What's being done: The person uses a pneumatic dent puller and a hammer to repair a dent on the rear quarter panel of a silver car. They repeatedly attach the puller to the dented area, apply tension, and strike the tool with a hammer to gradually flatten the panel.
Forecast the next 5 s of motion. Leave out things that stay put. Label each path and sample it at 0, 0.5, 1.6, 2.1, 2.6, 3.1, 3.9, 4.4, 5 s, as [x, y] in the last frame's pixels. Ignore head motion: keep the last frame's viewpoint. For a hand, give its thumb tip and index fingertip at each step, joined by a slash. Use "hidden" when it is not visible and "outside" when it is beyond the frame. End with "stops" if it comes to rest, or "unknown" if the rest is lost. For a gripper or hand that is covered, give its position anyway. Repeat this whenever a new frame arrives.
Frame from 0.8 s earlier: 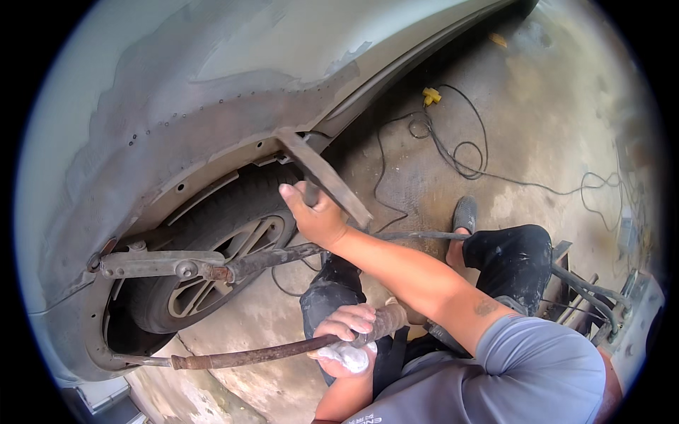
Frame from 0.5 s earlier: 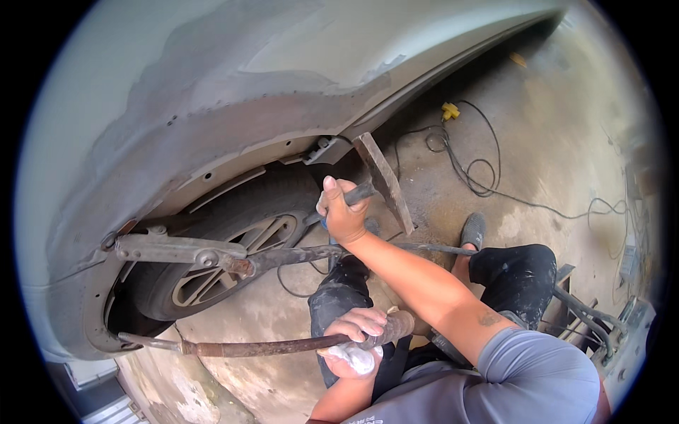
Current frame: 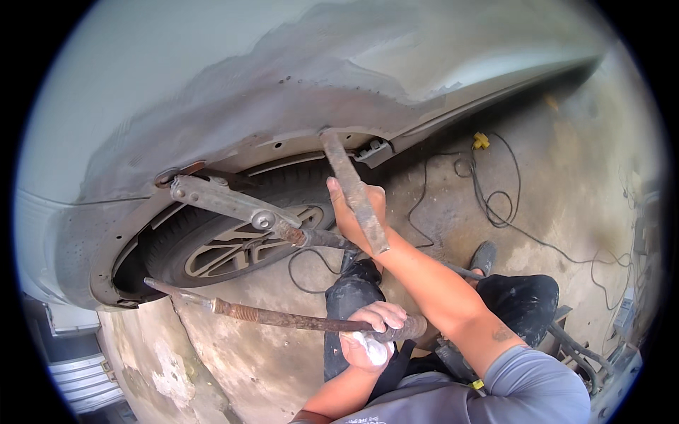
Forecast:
metal body hammer: [355, 196] [326, 200] [369, 170] [407, 120] [344, 126] [555, 240] [515, 306] hidden hidden
slide hammer puller rod: [302, 321] [310, 313] [307, 307] [314, 306] [319, 291] [301, 319] [277, 331] [290, 331] [311, 320]
gray dent puller gun: [456, 363] [456, 363] [456, 363] [456, 363] [456, 363] [456, 363] [456, 363] [456, 363] [466, 382]
left hand: [346, 337]/[384, 330] [347, 333]/[385, 329] [346, 330]/[384, 326] [344, 329]/[385, 325] [352, 323]/[390, 320] [305, 329]/[344, 334] [256, 327]/[286, 330] [268, 327]/[303, 332] [316, 327]/[353, 329]
right hand: [332, 193]/[342, 203] [310, 194]/[337, 208] [340, 176]/[348, 181] [361, 134]/[381, 175] [321, 150]/[340, 162] [542, 251]/[548, 251] [517, 297]/[517, 300] [527, 316]/[517, 310] [459, 416]/[466, 393]

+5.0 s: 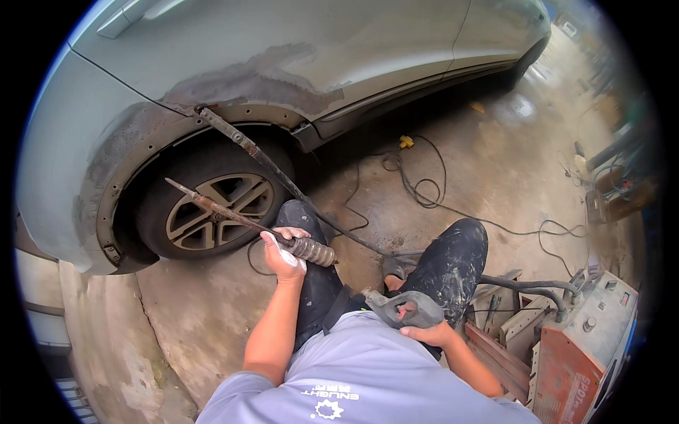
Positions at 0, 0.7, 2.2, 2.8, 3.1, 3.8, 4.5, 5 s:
slide hammer puller rod: [257, 226] [323, 167] [334, 171] [332, 163] [331, 159] stops
gray dent puller gun: [405, 310] [425, 280] [444, 290] [451, 293] stops
left hand: [261, 232]/[288, 236] [319, 169]/[342, 191] [316, 157]/[342, 179] [317, 154]/[343, 176] [318, 155]/[344, 176] [321, 151]/[347, 173] [315, 148]/[346, 169] [323, 155]/[349, 174]
right hand: [402, 332]/[402, 309] [439, 288]/[435, 274] [462, 304]/[461, 276] [467, 306]/[472, 272] [468, 308]/[474, 272] [470, 311]/[475, 277] [470, 314]/[478, 278] [468, 308]/[475, 277]

